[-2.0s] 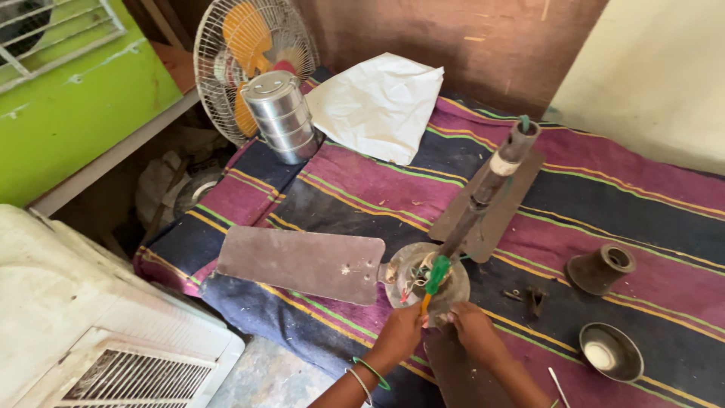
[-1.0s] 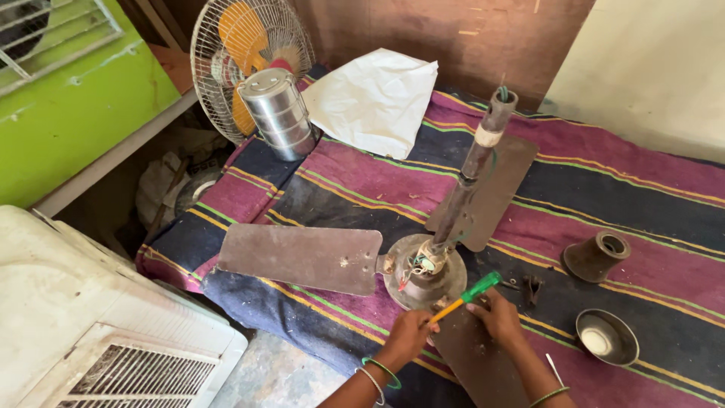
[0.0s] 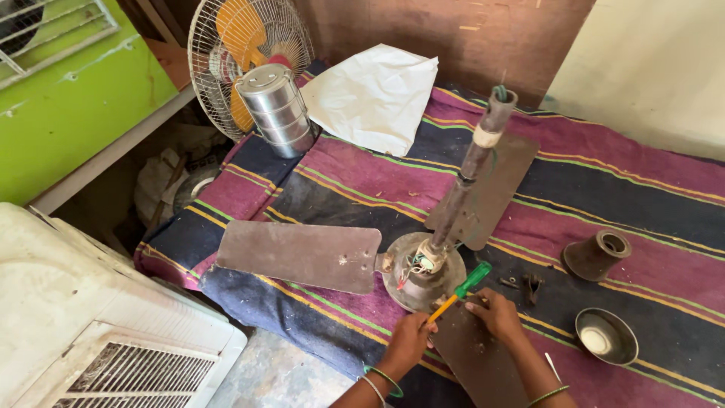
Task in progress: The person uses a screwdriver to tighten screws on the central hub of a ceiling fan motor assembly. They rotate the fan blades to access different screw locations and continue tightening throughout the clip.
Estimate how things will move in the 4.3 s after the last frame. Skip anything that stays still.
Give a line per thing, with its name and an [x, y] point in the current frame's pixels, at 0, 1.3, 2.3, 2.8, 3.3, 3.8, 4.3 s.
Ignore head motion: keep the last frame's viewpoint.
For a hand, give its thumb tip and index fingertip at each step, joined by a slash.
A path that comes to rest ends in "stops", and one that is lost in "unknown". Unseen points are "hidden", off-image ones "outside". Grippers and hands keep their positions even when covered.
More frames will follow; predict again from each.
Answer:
green and yellow screwdriver: [458, 295] [439, 301] [426, 292] [430, 295] [434, 298] [433, 296] [430, 291]
left hand: [430, 324]/[434, 327] [435, 326]/[430, 329] [424, 323]/[421, 325] [430, 325]/[424, 326] [434, 327]/[428, 323] [428, 323]/[424, 321] [424, 317]/[417, 316]
right hand: [467, 305]/[477, 297] [437, 305]/[445, 298] [433, 306]/[432, 296] [490, 334]/[507, 334] [516, 345]/[524, 349] [505, 360]/[509, 367] [501, 359]/[507, 364]

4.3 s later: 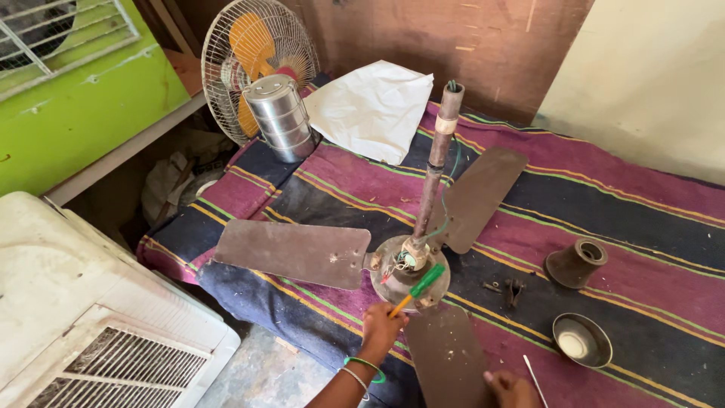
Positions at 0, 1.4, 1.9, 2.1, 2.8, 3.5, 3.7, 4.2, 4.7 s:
left hand: [406, 319]/[400, 318] [392, 316]/[381, 322] [394, 314]/[385, 319] [404, 312]/[397, 314] [406, 310]/[399, 316] [399, 312]/[394, 314] stops
right hand: [481, 364]/[488, 371] [423, 305]/[421, 300] [423, 307]/[420, 297] [418, 306]/[422, 303] [415, 306]/[415, 298] [414, 303]/[422, 302] [416, 302]/[419, 301] [421, 305]/[421, 303] [422, 308]/[415, 291]

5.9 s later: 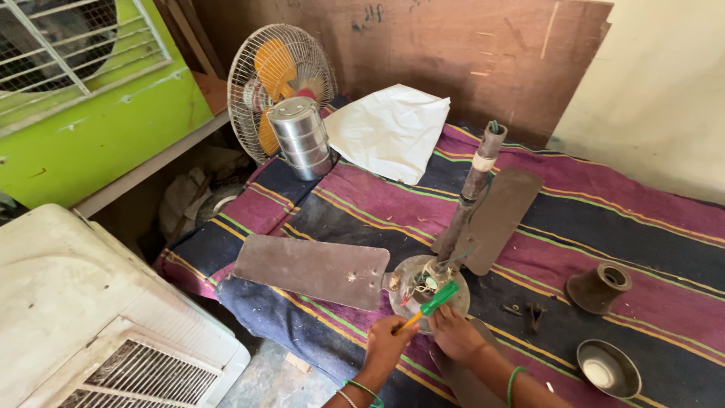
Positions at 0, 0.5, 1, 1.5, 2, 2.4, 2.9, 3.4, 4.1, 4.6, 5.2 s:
green and yellow screwdriver: [426, 309] [426, 310] [424, 314] [411, 307] stops
left hand: [417, 325]/[412, 332] [417, 329]/[410, 336] [418, 333]/[415, 330] [414, 331]/[411, 318] [416, 329]/[412, 310] [415, 325]/[414, 308] [412, 326]/[416, 314] [412, 325]/[415, 319] [415, 325]/[417, 315] [415, 326]/[418, 313] [413, 324]/[416, 320]

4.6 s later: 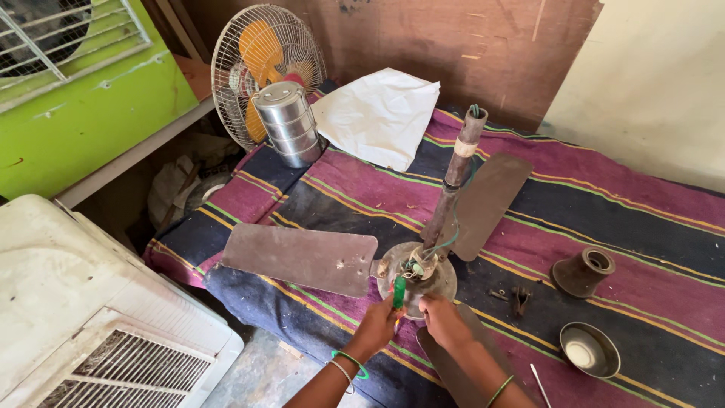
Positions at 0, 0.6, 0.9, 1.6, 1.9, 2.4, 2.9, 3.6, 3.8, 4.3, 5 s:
green and yellow screwdriver: [399, 298] [398, 296] [395, 292] [396, 294] [396, 292] [398, 292] [398, 292] [400, 286] [401, 283] [403, 279] [411, 282]
left hand: [399, 310]/[403, 297] [398, 307]/[402, 304] [399, 307]/[399, 302] [401, 306]/[400, 301] [401, 306]/[400, 301] [402, 307]/[400, 304] [402, 306]/[400, 301] [399, 303]/[402, 286] [404, 299]/[401, 285] [403, 298]/[402, 282] [403, 304]/[402, 289]

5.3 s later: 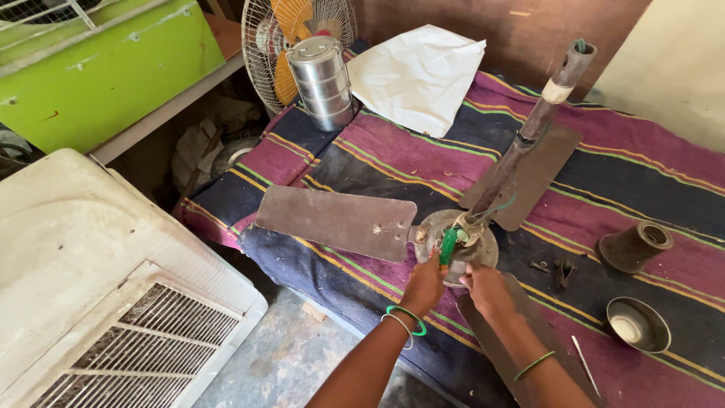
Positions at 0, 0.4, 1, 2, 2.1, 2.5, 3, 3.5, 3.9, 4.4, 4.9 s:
right hand: [463, 277]/[468, 274] [474, 284]/[468, 280] [464, 276]/[468, 275] [465, 284]/[457, 269] [468, 285]/[455, 267] [465, 267]/[468, 264] [471, 286]/[460, 275] [459, 279]/[460, 273] [463, 275]/[462, 276] [459, 281]/[453, 275] [468, 281]/[459, 270]

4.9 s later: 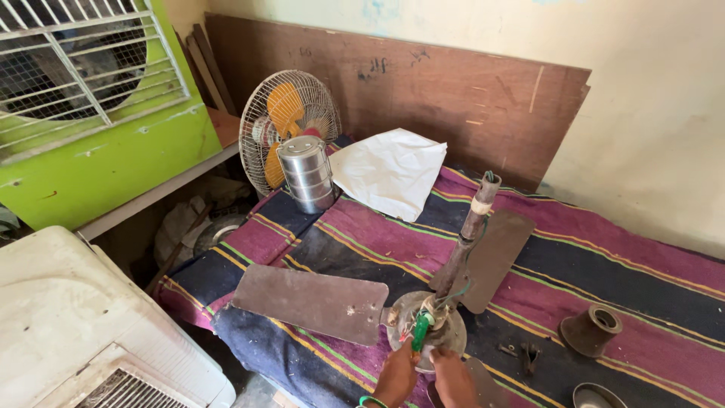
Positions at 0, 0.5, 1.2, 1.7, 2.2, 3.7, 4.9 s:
green and yellow screwdriver: [419, 335] [417, 334] [416, 332] [414, 336] [406, 344] [387, 353] [409, 330]
left hand: [415, 356]/[412, 335] [410, 357]/[408, 335] [412, 354]/[410, 334] [410, 361]/[405, 339] [403, 365]/[403, 342] [397, 365]/[395, 355] [424, 359]/[420, 349]
right hand: [441, 366]/[432, 354] [432, 362]/[434, 358] [438, 363]/[432, 356] [431, 362]/[426, 354] [431, 371]/[425, 360] [431, 375]/[422, 368] [517, 391]/[514, 397]

